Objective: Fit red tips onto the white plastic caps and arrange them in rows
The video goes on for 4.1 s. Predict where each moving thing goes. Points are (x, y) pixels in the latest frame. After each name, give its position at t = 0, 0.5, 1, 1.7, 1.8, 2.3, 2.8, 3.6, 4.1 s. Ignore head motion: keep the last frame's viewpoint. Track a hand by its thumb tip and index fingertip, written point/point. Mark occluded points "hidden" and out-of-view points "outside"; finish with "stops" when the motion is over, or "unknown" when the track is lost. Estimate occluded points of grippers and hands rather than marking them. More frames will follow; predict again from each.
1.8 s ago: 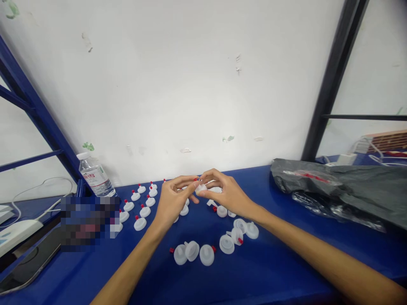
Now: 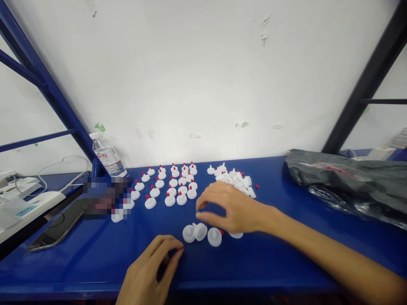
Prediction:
white plastic cap: (189, 234) (189, 234) (189, 226) (200, 198) (200, 200) (201, 200) (162, 199) (143, 218) (143, 218)
small red tip: hidden hidden hidden hidden (193, 188) hidden hidden (139, 211) (139, 211)
white plastic cap: (200, 231) (206, 210) (207, 207) (208, 201) stops
small red tip: (222, 232) (198, 216) hidden hidden hidden hidden (194, 198) stops
left hand: (181, 251)/(184, 248) (178, 233)/(182, 226) (190, 222)/(196, 222) (197, 196)/(196, 194) (192, 193)/(191, 191) (196, 194)/(195, 191) (164, 198)/(163, 197) (144, 215)/(145, 216) (187, 213)/(189, 202)
right hand: (203, 208)/(201, 204) (204, 217)/(203, 212) (201, 210)/(199, 206) (198, 209)/(204, 204) (199, 209)/(203, 203) (198, 209)/(205, 205) (196, 210)/(197, 194) (204, 199)/(202, 198) (207, 202)/(203, 199)

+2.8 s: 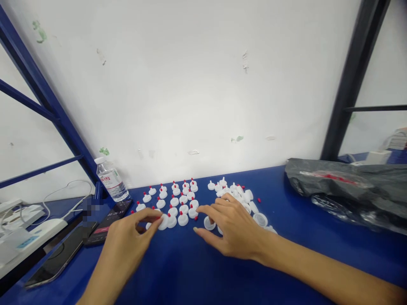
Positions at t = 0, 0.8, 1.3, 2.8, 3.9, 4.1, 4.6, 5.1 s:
white plastic cap: (163, 222) (144, 244) stops
white plastic cap: (209, 223) (210, 223) (210, 220) (209, 218) (198, 218) stops
small red tip: (196, 218) (196, 218) (196, 218) hidden (187, 207) (188, 211) hidden hidden
left hand: (165, 220)/(164, 219) (146, 240)/(147, 240) (190, 235)/(191, 222) (183, 230)/(187, 230) (186, 211)/(184, 204) (189, 213)/(188, 208) (191, 213)/(190, 209) (193, 215)/(191, 211)
right hand: (197, 232)/(198, 214) (205, 219)/(203, 218) (209, 222)/(205, 218) (209, 222)/(201, 216) (201, 227)/(194, 213) (199, 228)/(192, 213) stops

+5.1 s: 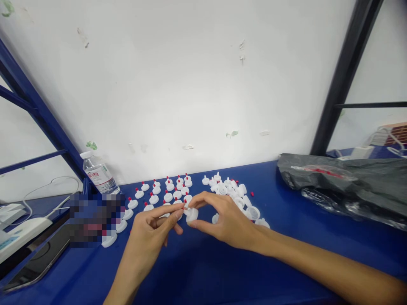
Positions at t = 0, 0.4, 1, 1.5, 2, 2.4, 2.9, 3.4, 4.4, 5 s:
white plastic cap: (191, 215) (178, 211) (161, 230) stops
white plastic cap: hidden hidden hidden (213, 212) (211, 203) (214, 203) (211, 204) (206, 209) (188, 217) (177, 224)
small red tip: hidden hidden (226, 230) (226, 230) hidden hidden hidden hidden (185, 210) (175, 218)
left hand: (186, 210)/(184, 206) (175, 208)/(173, 203) (160, 223)/(162, 226) (169, 218)/(168, 212) (221, 244)/(228, 231) (218, 240)/(224, 240) (199, 235)/(208, 233) (189, 214)/(193, 213) (183, 215)/(186, 213) (173, 218)/(177, 216)
right hand: (192, 226)/(188, 209) (193, 222)/(187, 205) (203, 201)/(197, 199) (209, 212)/(218, 210) (209, 205)/(212, 203) (206, 212)/(210, 208) (208, 210)/(206, 207) (208, 217)/(191, 202) (200, 235)/(188, 193) (218, 205)/(219, 204)

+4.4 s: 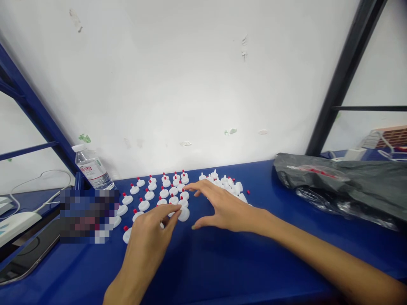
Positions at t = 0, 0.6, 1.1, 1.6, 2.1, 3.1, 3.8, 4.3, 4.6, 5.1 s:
white plastic cap: (183, 213) (172, 220) (172, 221) (173, 220) (173, 220) (173, 220) (173, 220) (173, 220) hidden hidden
small red tip: (181, 207) (170, 215) (169, 215) (170, 214) (170, 214) (170, 214) (170, 214) (170, 214) hidden hidden
white plastic cap: hidden hidden hidden hidden hidden hidden (225, 190) (225, 189) (217, 196) (199, 211)
small red tip: hidden (216, 203) (216, 203) (216, 203) (216, 203) (216, 203) hidden hidden hidden (187, 208)
left hand: (179, 212)/(182, 210) (168, 215)/(172, 212) (171, 213)/(172, 206) (223, 245)/(237, 218) (221, 241)/(231, 216) (220, 244)/(238, 219) (211, 209)/(214, 209) (210, 208)/(211, 211) (192, 210)/(194, 202) (187, 209)/(188, 206)
right hand: (195, 231)/(184, 189) (214, 202)/(215, 202) (230, 209)/(230, 204) (238, 219)/(241, 203) (237, 216)/(237, 206) (231, 206)/(228, 202) (229, 196)/(223, 191) (228, 195)/(222, 189) (220, 202)/(215, 195) (201, 220)/(199, 208)

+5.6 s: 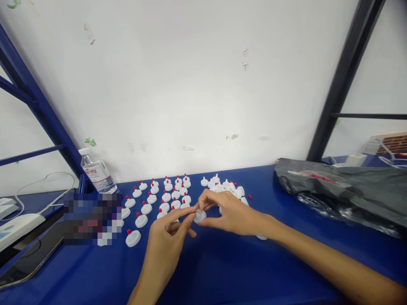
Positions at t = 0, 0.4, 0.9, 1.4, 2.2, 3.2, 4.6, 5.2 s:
white plastic cap: (200, 216) (193, 226) (190, 224) (187, 222) hidden hidden hidden (184, 223)
white plastic cap: hidden hidden hidden hidden hidden (216, 186) (194, 218) (72, 228)
left hand: (196, 214)/(195, 210) (191, 220)/(195, 216) (184, 217)/(192, 216) (182, 218)/(185, 215) (188, 208)/(195, 208) (193, 203)/(198, 204) (189, 214)/(191, 207) (71, 211)/(75, 213)
right hand: (202, 225)/(202, 213) (204, 220)/(200, 213) (212, 203)/(203, 205) (214, 201)/(207, 204) (214, 200)/(211, 204) (213, 183)/(206, 175) (200, 208)/(193, 203) outside

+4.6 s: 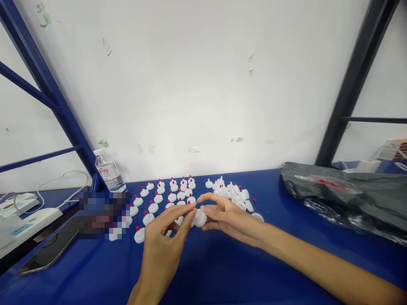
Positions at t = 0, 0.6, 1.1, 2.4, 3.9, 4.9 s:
white plastic cap: (199, 218) (91, 221) (82, 224) (100, 257) (114, 235) hidden
left hand: (194, 213)/(196, 207) (91, 206)/(92, 207) (83, 210)/(85, 209) (92, 255)/(100, 254) (123, 223)/(120, 224) (129, 218)/(122, 219)
right hand: (205, 208)/(198, 203) (134, 299)/(111, 300) (104, 245)/(94, 256) (151, 156)/(148, 168) (131, 212)/(126, 211) (118, 203)/(129, 207)

